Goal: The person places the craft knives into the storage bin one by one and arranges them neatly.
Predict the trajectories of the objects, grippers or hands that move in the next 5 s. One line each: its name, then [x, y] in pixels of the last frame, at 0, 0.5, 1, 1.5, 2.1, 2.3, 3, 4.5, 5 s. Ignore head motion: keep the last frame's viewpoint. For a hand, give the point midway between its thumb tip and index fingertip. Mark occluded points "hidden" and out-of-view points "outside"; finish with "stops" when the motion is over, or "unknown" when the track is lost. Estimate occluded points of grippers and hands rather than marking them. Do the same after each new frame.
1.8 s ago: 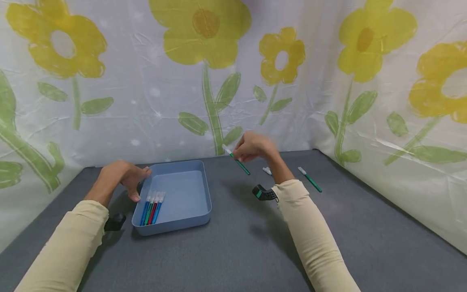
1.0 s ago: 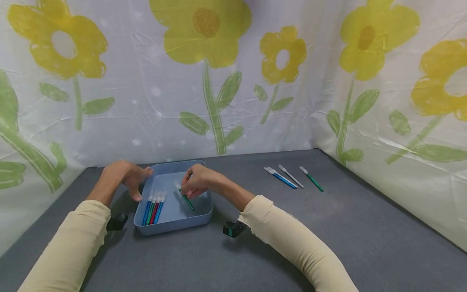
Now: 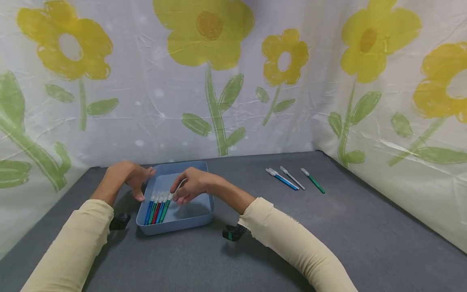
blue craft knife: [282, 179] [282, 179] [282, 179] [282, 179] [282, 179] [282, 179] [282, 179] [280, 178] [272, 169]
right hand: [170, 195] [204, 153] [238, 139] [254, 140] [269, 158] [274, 164] [277, 176] [274, 176] [268, 168]

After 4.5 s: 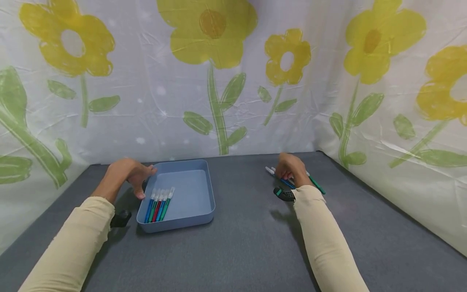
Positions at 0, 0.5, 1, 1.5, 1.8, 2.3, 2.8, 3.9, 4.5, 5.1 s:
blue craft knife: [282, 178] [273, 169] [267, 164] [263, 162] [256, 162] [231, 164] [206, 179] [171, 206] stops
right hand: [275, 176] [269, 168] [261, 163] [257, 160] [249, 159] [228, 162] [201, 178] [173, 205] [174, 196] [208, 156]

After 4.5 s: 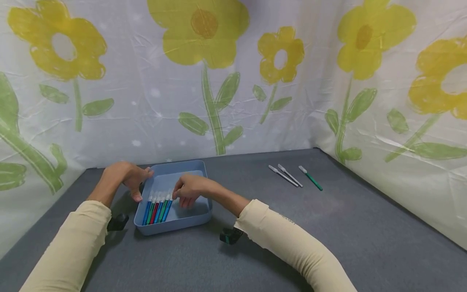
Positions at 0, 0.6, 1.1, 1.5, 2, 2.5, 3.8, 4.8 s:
silver craft knife: [283, 176] [283, 176] [283, 176] [283, 176] [283, 176] [283, 176] [279, 169] [277, 154]
right hand: [171, 197] [204, 156] [239, 141] [261, 146] [272, 159] [278, 170] [274, 168] [272, 153]

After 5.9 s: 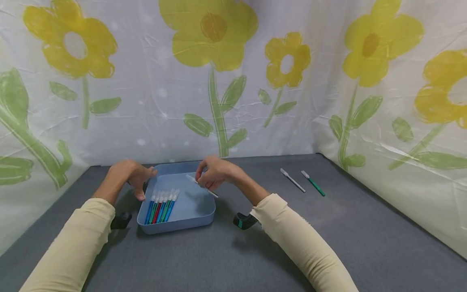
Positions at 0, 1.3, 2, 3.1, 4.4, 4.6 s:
silver craft knife: [203, 186] [173, 209] [176, 205] stops
right hand: [194, 183] [174, 209] [199, 165] [264, 155] [289, 175] [288, 177]

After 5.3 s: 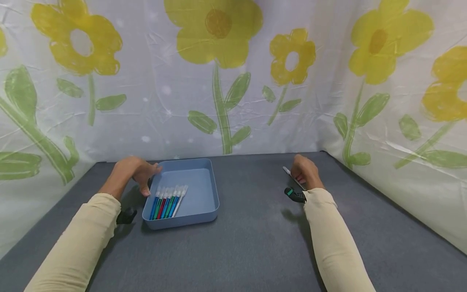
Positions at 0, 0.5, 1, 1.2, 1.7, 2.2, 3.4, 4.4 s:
silver craft knife: [295, 178] [289, 161] [287, 143] [285, 142] [256, 146] [215, 169] [183, 204] [184, 201]
right hand: [289, 176] [282, 157] [279, 137] [277, 137] [249, 142] [208, 167] [182, 204] [215, 153]

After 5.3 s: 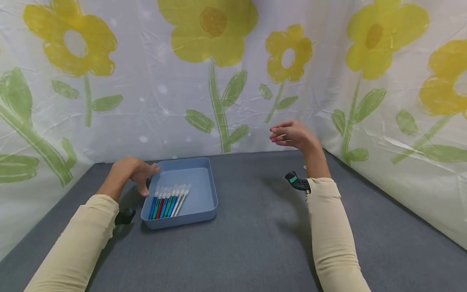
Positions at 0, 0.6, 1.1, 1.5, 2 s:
green craft knife: [316, 177] [316, 177] [316, 177] [313, 178] [307, 167]
right hand: [267, 132] [304, 159] [307, 175] [308, 177] [302, 164]

